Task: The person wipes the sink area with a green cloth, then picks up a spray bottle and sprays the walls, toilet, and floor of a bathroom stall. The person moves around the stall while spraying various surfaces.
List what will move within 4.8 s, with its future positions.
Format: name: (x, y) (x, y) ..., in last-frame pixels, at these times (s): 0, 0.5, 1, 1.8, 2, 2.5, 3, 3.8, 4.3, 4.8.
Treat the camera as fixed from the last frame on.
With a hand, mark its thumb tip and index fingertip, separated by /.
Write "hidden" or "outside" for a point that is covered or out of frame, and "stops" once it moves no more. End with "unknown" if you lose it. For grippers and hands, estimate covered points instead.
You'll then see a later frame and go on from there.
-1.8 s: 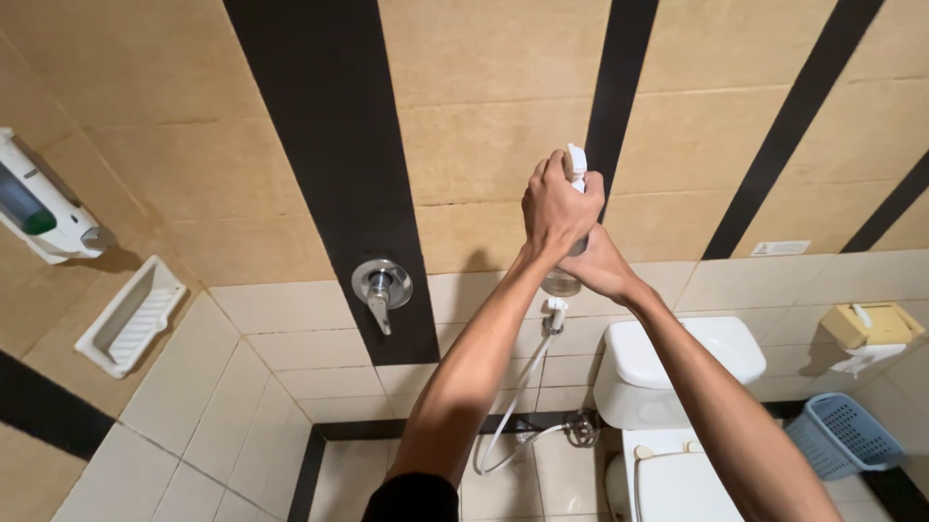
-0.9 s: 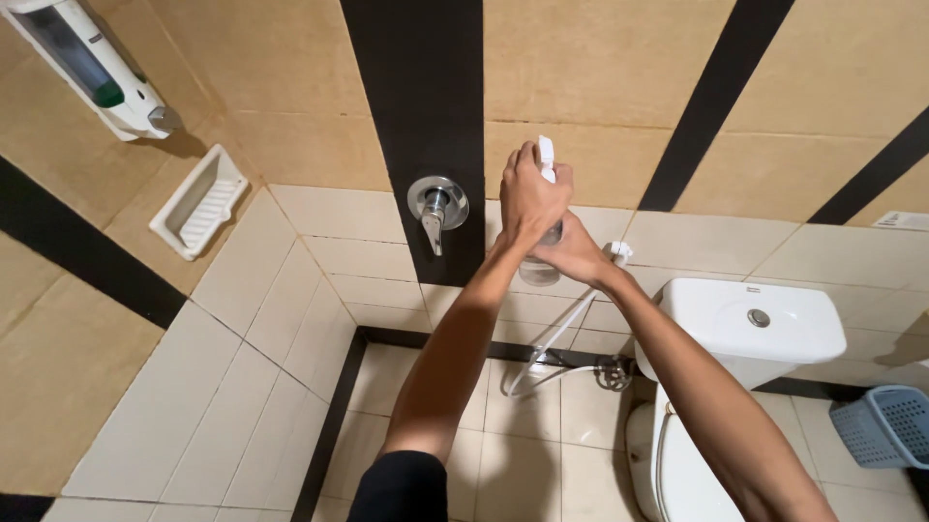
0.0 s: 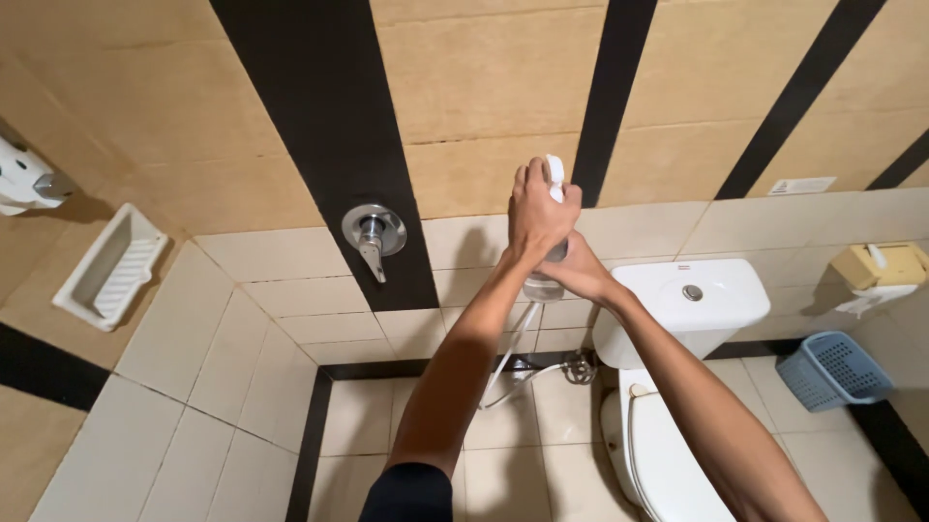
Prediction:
clear spray bottle with white trigger: (550, 232) (521, 268) (483, 297) (540, 304) (541, 313) (499, 348) (463, 357) (440, 390) (375, 421) (335, 423)
left hand: (567, 185)/(549, 171) (529, 224)/(511, 212) (487, 251)/(472, 247) (554, 258)/(538, 250) (553, 269)/(542, 266) (503, 306)/(487, 300) (465, 315)/(455, 316) (445, 351)/(435, 343) (377, 382)/(361, 377) (334, 383)/(325, 381)
right hand: (530, 265)/(533, 230) (507, 298)/(508, 263) (474, 323)/(468, 302) (526, 329)/(528, 303) (528, 339)/(529, 310) (485, 379)/(488, 346) (449, 389)/(457, 351) (426, 415)/(430, 397) (362, 456)/(371, 420) (311, 457)/(333, 422)

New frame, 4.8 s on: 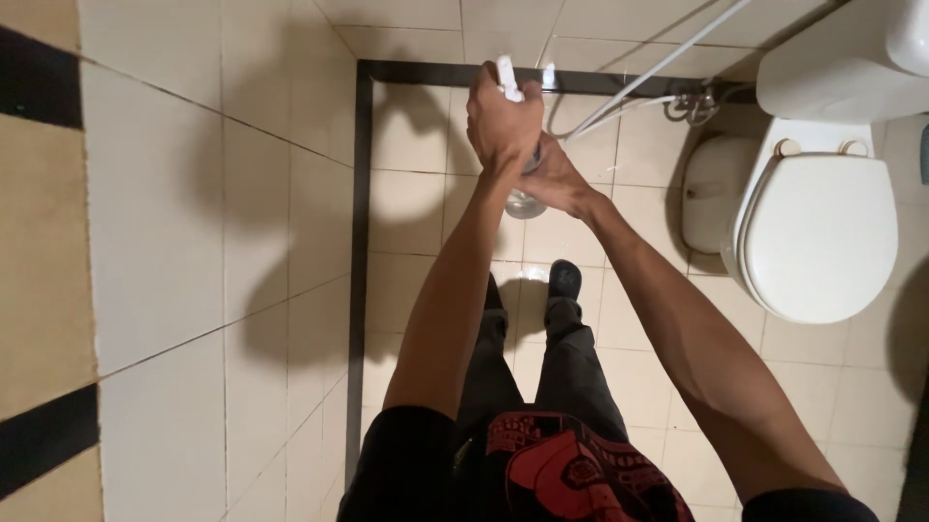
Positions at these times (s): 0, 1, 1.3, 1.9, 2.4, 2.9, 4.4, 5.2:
clear spray bottle with white trigger: (521, 142) (460, 83) (465, 59) outside outside (470, 81) (565, 176) (671, 160)
left hand: (528, 83)/(509, 78) (451, 10)/(429, 8) outside outside outside (467, 8)/(444, 2) (583, 115)/(567, 112) (710, 98)/(687, 95)
right hand: (495, 181)/(506, 138) (442, 126)/(455, 75) (450, 105)/(451, 50) (371, 54)/outside (353, 35)/outside (449, 124)/(463, 76) (537, 210)/(553, 167) (641, 191)/(648, 155)

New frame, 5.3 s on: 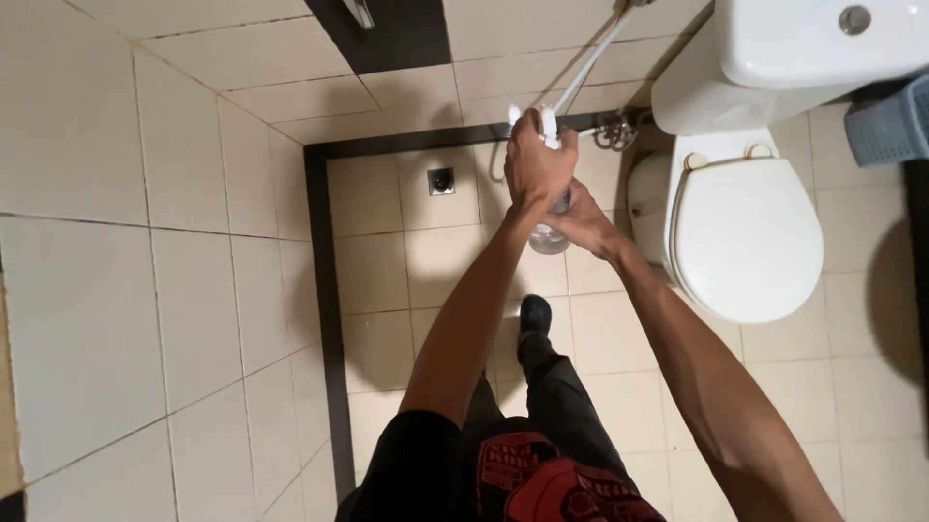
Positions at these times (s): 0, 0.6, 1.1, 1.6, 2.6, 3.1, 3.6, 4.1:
clear spray bottle with white trigger: (550, 186) (647, 127) (658, 25) outside outside outside outside hidden
left hand: (566, 128)/(547, 122) (685, 56)/(667, 55) outside outside outside outside outside unknown
right hand: (528, 216)/(534, 183) (619, 155)/(623, 129) (626, 77)/(615, 24) outside outside outside unknown

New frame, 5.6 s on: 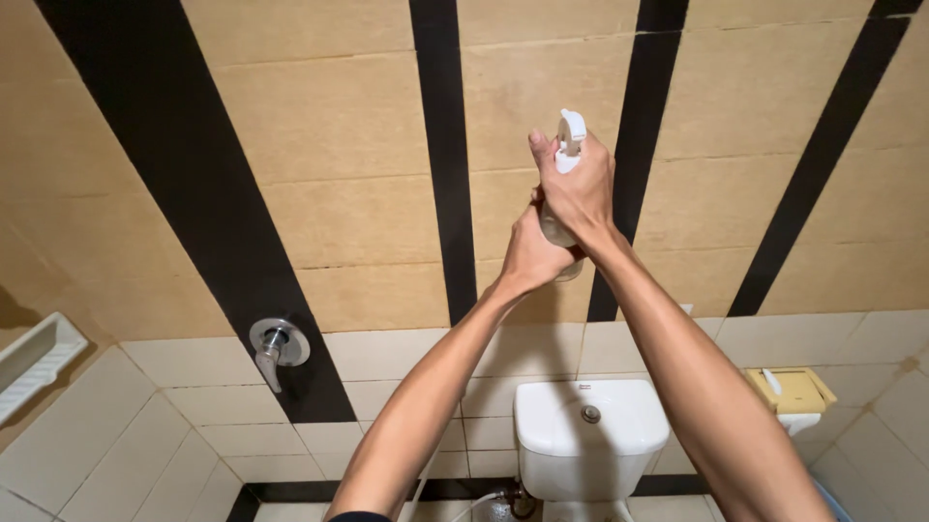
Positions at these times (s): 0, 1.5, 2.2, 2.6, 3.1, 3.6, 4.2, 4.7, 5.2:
clear spray bottle with white trigger: (563, 200) (513, 260) (497, 268) (585, 263) (606, 282) (520, 329) (527, 368) (626, 362) (646, 372)
left hand: (597, 242)/(561, 187) (546, 305)/(508, 246) (526, 312)/(494, 261) (607, 315)/(582, 252) (633, 329)/(607, 272) (550, 372)/(518, 325) (556, 412)/(535, 383) (647, 417)/(614, 360) (665, 425)/(629, 363)
right hand: (531, 138)/(555, 155) (474, 211)/(499, 203) (461, 226)/(482, 208) (558, 214)/(581, 207) (579, 225)/(597, 223) (487, 294)/(504, 276) (495, 323)/(512, 326) (603, 311)/(623, 307) (619, 321)/(639, 321)

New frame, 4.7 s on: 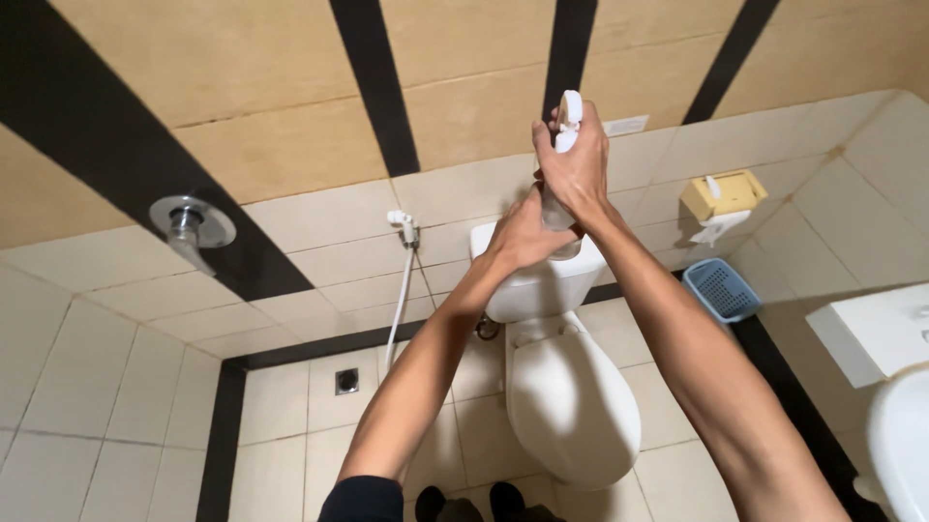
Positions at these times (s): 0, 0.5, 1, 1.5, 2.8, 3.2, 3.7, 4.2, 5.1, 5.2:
clear spray bottle with white trigger: (562, 180) (583, 188) (498, 231) (482, 262) (517, 269) (532, 302) (697, 301) outside (835, 18) outside
left hand: (583, 233)/(550, 180) (599, 238)/(565, 182) (525, 264)/(504, 229) (510, 290)/(484, 256) (540, 316)/(507, 254) (563, 361)/(522, 275) (720, 372)/(685, 269) outside/(902, 169) outside outside
right hand: (537, 122)/(560, 114) (555, 133)/(576, 131) (464, 194)/(481, 183) (451, 221)/(464, 222) (500, 218)/(508, 210) (507, 246)/(520, 230) (700, 236)/(717, 209) outside (779, 117)/(812, 14) (781, 69)/outside

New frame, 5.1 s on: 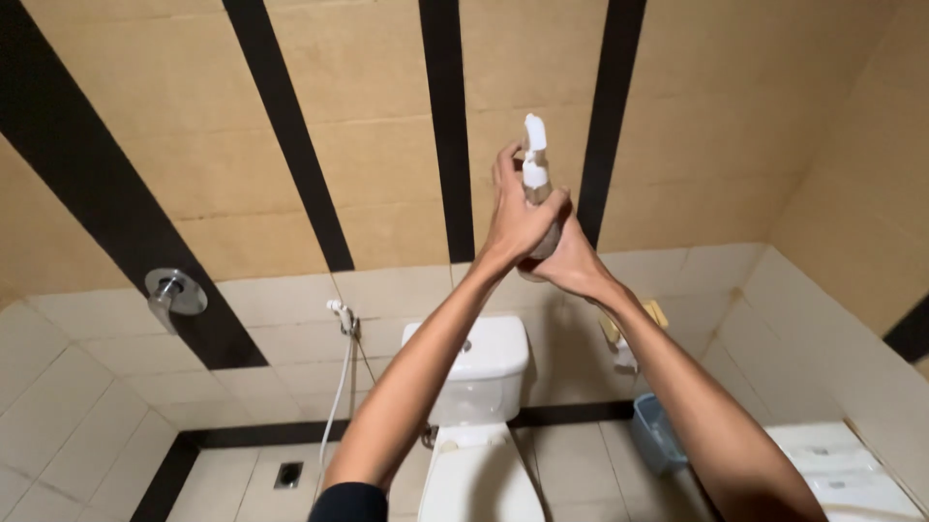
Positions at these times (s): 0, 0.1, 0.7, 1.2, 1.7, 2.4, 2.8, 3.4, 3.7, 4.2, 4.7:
clear spray bottle with white trigger: (540, 200) (541, 172) (549, 116) (546, 112) (587, 121) (536, 166) (501, 189) (571, 192) (630, 194) (594, 205) (517, 261)
left hand: (563, 190)/(516, 141) (562, 159)/(525, 110) (567, 84)/(540, 56) (561, 85)/(534, 49) (609, 87)/(590, 53) (548, 134)/(524, 107) (510, 150)/(489, 148) (579, 159)/(558, 132) (648, 157)/(630, 149) (609, 170)/(585, 150) (521, 227)/(502, 218)
right hand: (518, 263)/(535, 196) (511, 230)/(535, 171) (526, 168)/(536, 126) (524, 163)/(534, 115) (560, 167)/(568, 133) (519, 211)/(533, 153) (485, 232)/(492, 179) (550, 237)/(560, 187) (605, 235)/(619, 189) (577, 250)/(589, 197) (507, 303)/(511, 252)

